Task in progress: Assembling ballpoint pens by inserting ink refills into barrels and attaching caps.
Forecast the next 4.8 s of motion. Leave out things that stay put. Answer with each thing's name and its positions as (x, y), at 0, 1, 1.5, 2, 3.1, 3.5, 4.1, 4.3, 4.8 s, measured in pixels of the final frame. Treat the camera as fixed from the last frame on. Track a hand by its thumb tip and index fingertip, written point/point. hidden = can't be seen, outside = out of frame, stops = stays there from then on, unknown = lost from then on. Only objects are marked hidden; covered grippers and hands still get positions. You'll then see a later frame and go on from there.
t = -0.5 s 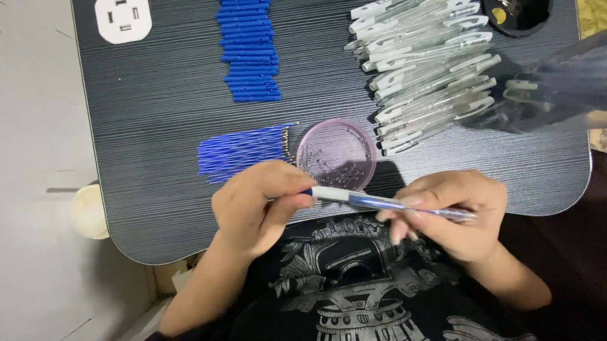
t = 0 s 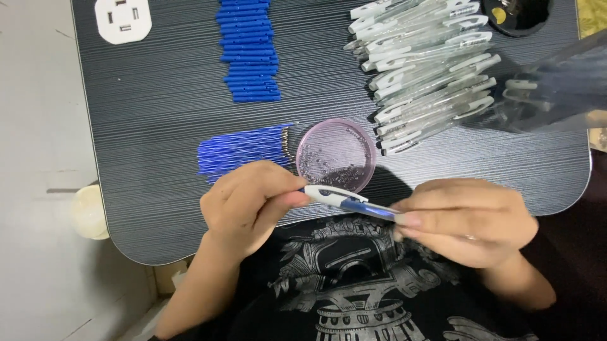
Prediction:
clear pen barrel with white clip: (432, 132) (432, 132) (432, 132) (432, 132) (394, 163) (384, 168) (376, 176) (386, 178) (472, 153)
left hand: (306, 197)/(300, 188) (345, 231)/(341, 219) (341, 226)/(339, 218) (342, 208)/(336, 203) (345, 171)/(346, 165) (344, 178)/(342, 171) (350, 186)/(344, 181) (357, 202)/(346, 161) (258, 174)/(256, 179)

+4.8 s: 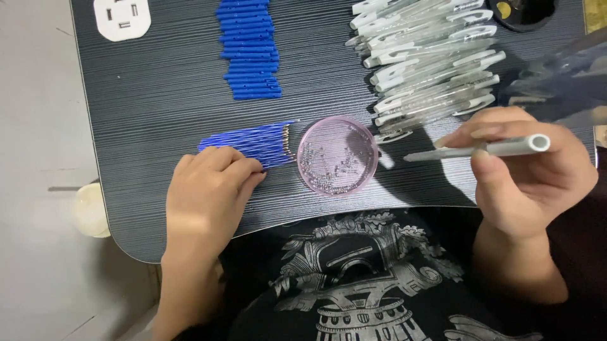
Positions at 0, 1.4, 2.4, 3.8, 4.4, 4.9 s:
clear pen barrel with white clip: (479, 150) (375, 188) (435, 166) (393, 182) (372, 181) (377, 189)
thin blue ink refill: (270, 166) (339, 193) hidden hidden hidden hidden
blue plastic pen cap: (258, 96) (258, 96) (266, 98) (345, 188) stops
left hand: (259, 171)/(257, 176) (308, 196)/(316, 205) (254, 109)/(247, 114) (328, 205)/(337, 195) (343, 191)/(347, 189) (367, 209)/(341, 193)
right hand: (478, 152)/(488, 137) (373, 192)/(361, 169) (422, 166)/(414, 156) (382, 199)/(371, 182) (373, 183)/(371, 171) (388, 191)/(372, 176)

